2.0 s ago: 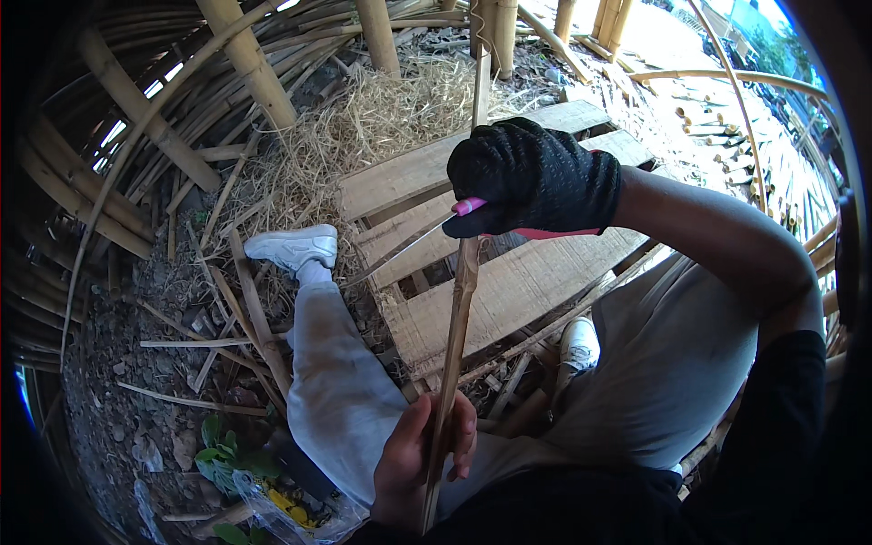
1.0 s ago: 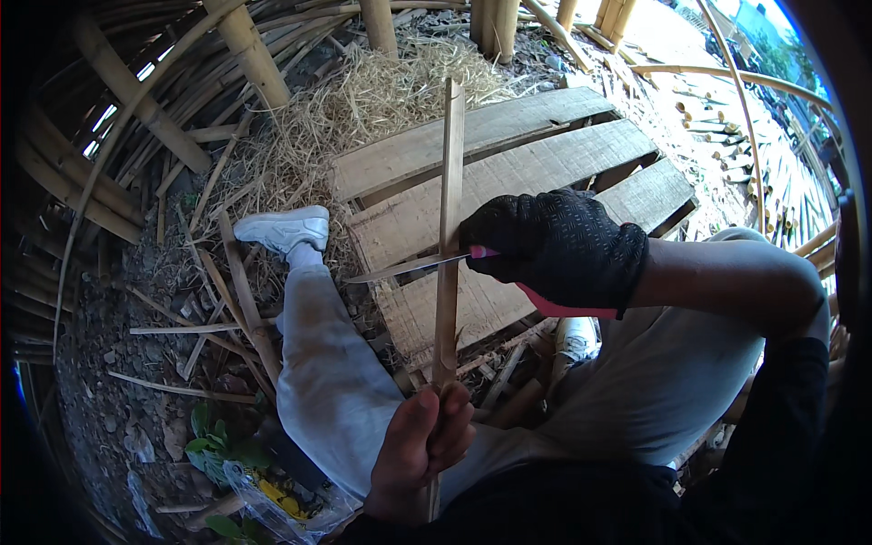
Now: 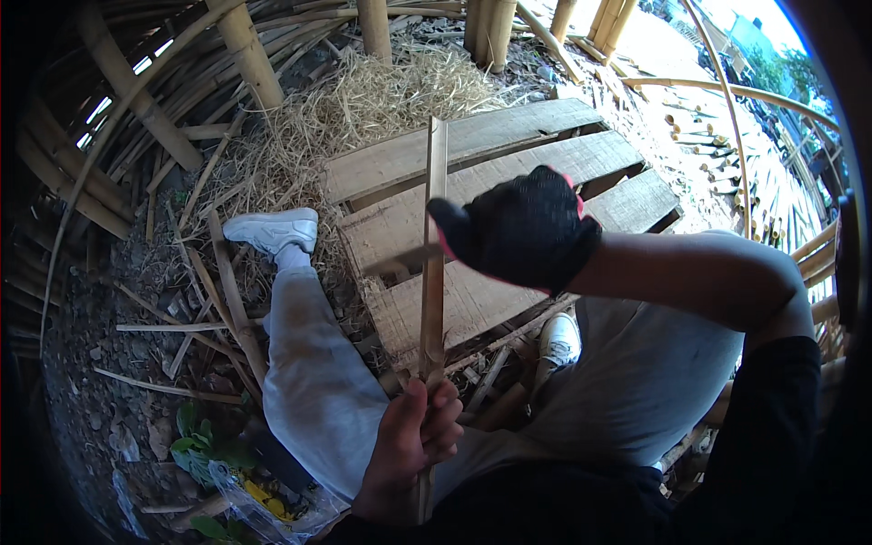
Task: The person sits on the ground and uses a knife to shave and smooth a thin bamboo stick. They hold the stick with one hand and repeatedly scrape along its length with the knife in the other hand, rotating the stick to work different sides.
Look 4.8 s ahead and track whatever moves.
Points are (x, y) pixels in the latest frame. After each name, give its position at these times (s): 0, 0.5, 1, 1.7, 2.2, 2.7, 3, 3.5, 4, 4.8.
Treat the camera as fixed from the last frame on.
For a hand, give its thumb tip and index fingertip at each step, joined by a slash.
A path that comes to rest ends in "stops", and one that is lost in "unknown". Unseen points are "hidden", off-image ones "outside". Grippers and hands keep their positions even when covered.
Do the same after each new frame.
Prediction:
thin flat bamboo stick: (432, 311) (439, 310) (441, 314) (439, 312) (474, 310) (453, 312) (437, 309) (448, 312) (449, 314) (430, 300)
knife with pink handle: (436, 249) (439, 277) (441, 305) (485, 154) (506, 216) (458, 250) (447, 234) (456, 229) (457, 196) (490, 108)
left hand: (412, 370)/(445, 405) (416, 372)/(445, 409) (409, 375)/(440, 412) (413, 373)/(440, 412) (437, 378)/(458, 420) (429, 381)/(449, 418) (419, 385)/(442, 422) (422, 378)/(444, 417) (423, 371)/(445, 410) (404, 379)/(432, 419)
right hand: (440, 236)/(472, 235) (469, 200)/(473, 183) (447, 239)/(490, 245) (481, 150)/(482, 130) (513, 245)/(554, 204) (472, 231)/(516, 206) (463, 230)/(510, 205) (472, 196)/(518, 179) (464, 151)/(514, 164) (489, 83)/(529, 129)

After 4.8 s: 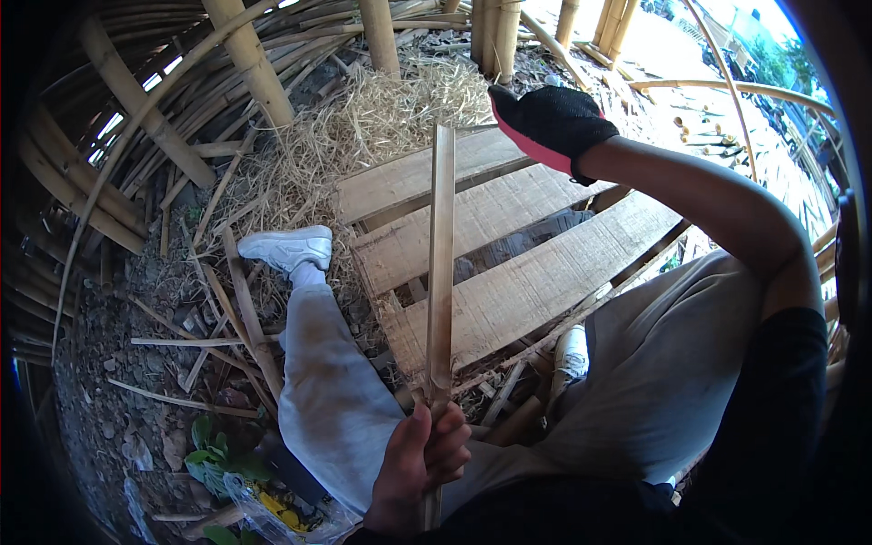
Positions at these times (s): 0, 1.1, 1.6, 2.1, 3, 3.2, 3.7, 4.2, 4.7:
thin flat bamboo stick: (440, 320) (428, 329) (441, 329) (451, 308) (447, 333) (453, 333) (449, 338) (458, 338) (422, 324)
knife with pink handle: (493, 125) (444, 227) (443, 213) (442, 238) (440, 284) (457, 258) (475, 183) (447, 323) (458, 270)
left hand: (416, 398)/(443, 436) (406, 394)/(432, 430) (417, 403)/(442, 439) (421, 418)/(448, 454) (429, 394)/(451, 430) (425, 395)/(445, 430) (423, 395)/(444, 429) (432, 402)/(457, 435) (392, 397)/(440, 424)
right hand: (490, 101)/(532, 144) (440, 221)/(461, 219) (447, 187)/(490, 198) (514, 104)/(556, 132) (453, 225)/(506, 243) (458, 210)/(500, 228) (463, 184)/(492, 201) (453, 266)/(511, 277) (460, 303)/(493, 272)

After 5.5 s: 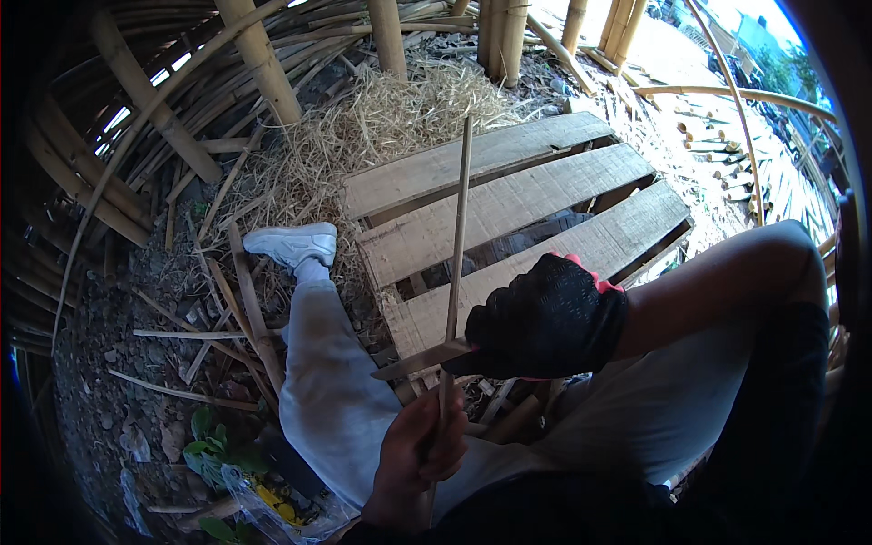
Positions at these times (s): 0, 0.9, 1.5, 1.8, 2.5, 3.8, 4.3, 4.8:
thin flat bamboo stick: (452, 316) (489, 286) (444, 315) (459, 335) (479, 336) (444, 339) (447, 336) (433, 304)
knife with pink handle: (461, 347) (452, 300) (445, 267) (460, 331) (498, 167) (447, 308) (447, 291) (438, 250)
left hand: (422, 393)/(456, 405) (439, 423)/(465, 444) (439, 404)/(457, 416) (440, 397)/(459, 412) (458, 394)/(471, 412) (418, 432)/(415, 405) (449, 436)/(437, 432) (444, 436)/(430, 410)
right hand: (475, 366)/(490, 330) (501, 180)/(541, 190) (481, 253)/(463, 227) (474, 315)/(450, 292) (499, 156)/(505, 143) (467, 295)/(457, 279) (464, 293)/(461, 267) (454, 266)/(433, 216)

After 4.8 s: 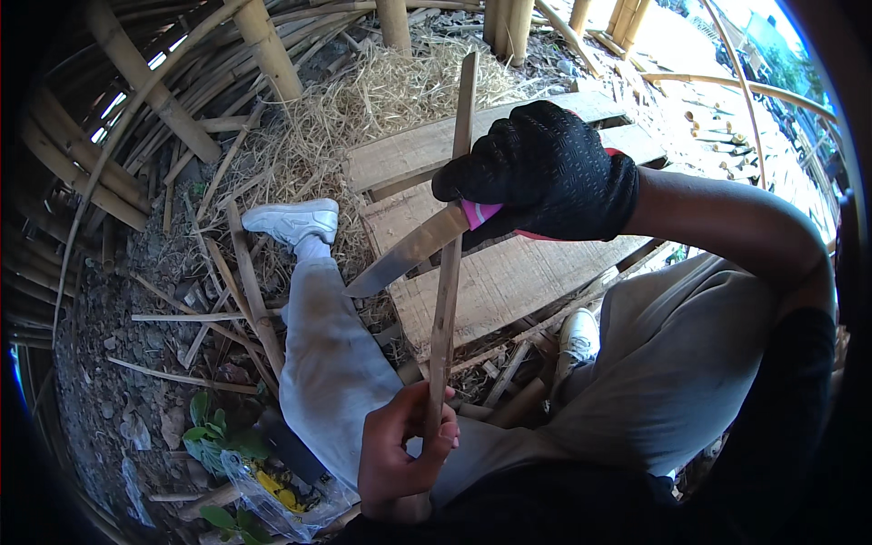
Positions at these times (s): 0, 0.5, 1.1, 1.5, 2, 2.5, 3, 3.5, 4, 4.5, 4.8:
thin flat bamboo stick: (448, 279) (419, 279) (376, 283) (382, 286) (386, 287) stops
knife with pink handle: (455, 221) (478, 215) (485, 236) (468, 316) (482, 269) (523, 219) (500, 159) (477, 209) (443, 222) (496, 234) (438, 232)
left hand: (455, 421)/(441, 393) (381, 395)/(417, 413) (353, 398)/(379, 407) (358, 397)/(388, 406) (362, 393)/(393, 404) (366, 391)/(395, 403) stops
right hand: (472, 239)/(451, 183) (475, 267)/(461, 180) (507, 240)/(478, 212) (496, 302)/(505, 274) (511, 261)/(521, 236) (529, 240)/(550, 213) (531, 173)/(494, 165) (519, 210)/(475, 197) (491, 230)/(444, 208) (526, 214)/(500, 220) (489, 225)/(463, 217)

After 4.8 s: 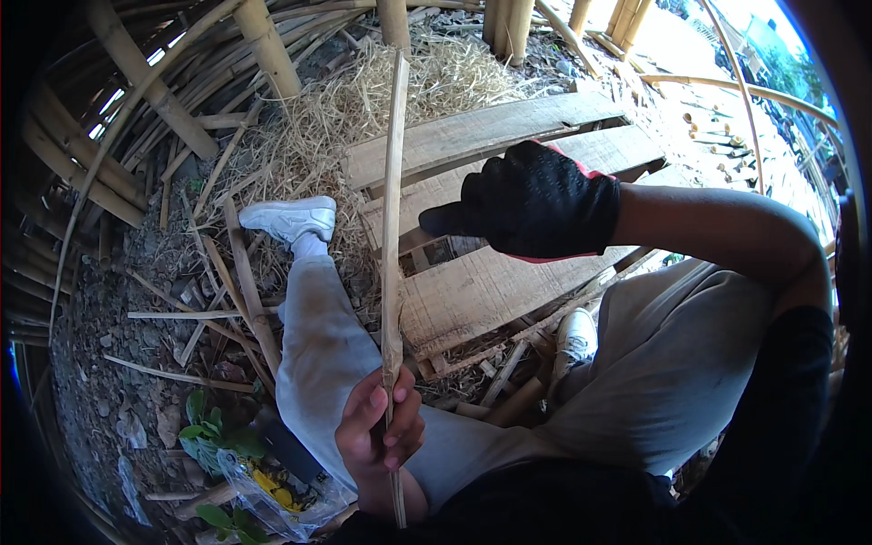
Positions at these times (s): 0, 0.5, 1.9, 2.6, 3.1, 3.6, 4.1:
thin flat bamboo stick: (390, 286) (392, 284) (417, 289) (438, 300) (453, 315) (445, 325) (437, 324)
knife with pink handle: (436, 230) (473, 244) (561, 79) (436, 248) (448, 232) (477, 232) (456, 307)
left hand: (366, 387)/(393, 397) (367, 386)/(394, 396) (390, 374)/(420, 394) (402, 392)/(438, 415) (427, 374)/(452, 394) (425, 360)/(450, 382) (413, 369)/(445, 389)
right hand: (487, 224)/(461, 216) (497, 233)/(484, 232) (567, 99)/(559, 74) (465, 241)/(474, 204) (469, 235)/(468, 205) (479, 252)/(501, 235) (456, 330)/(467, 292)

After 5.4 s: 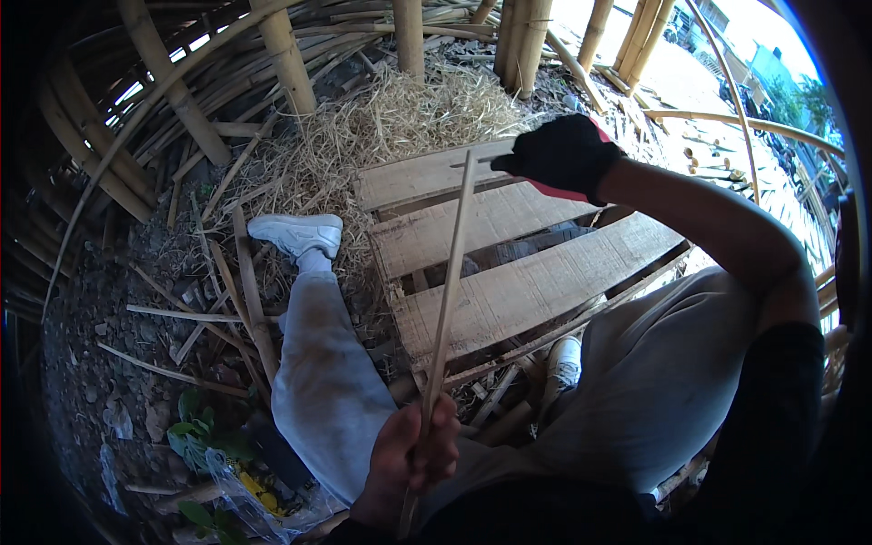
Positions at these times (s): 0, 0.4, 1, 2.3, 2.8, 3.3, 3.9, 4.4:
thin flat bamboo stick: (443, 334) (419, 333) (424, 344) (411, 346) (418, 347) (421, 347) (434, 348) (439, 349)
knife with pink handle: (501, 158) (483, 196) (440, 287) (439, 302) (440, 294) (443, 259) (459, 258) (490, 187)
left hand: (397, 409)/(432, 429) (384, 388)/(414, 409) (397, 380)/(420, 404) (385, 382)/(407, 410) (390, 378)/(412, 407) (390, 382)/(412, 412) (403, 389)/(421, 419) (407, 379)/(424, 408)
right hand: (493, 202)/(519, 194) (481, 227)/(475, 216) (454, 285)/(475, 276) (447, 318)/(480, 300) (448, 319)/(474, 297) (451, 293)/(486, 274) (469, 257)/(493, 248) (489, 200)/(515, 200)

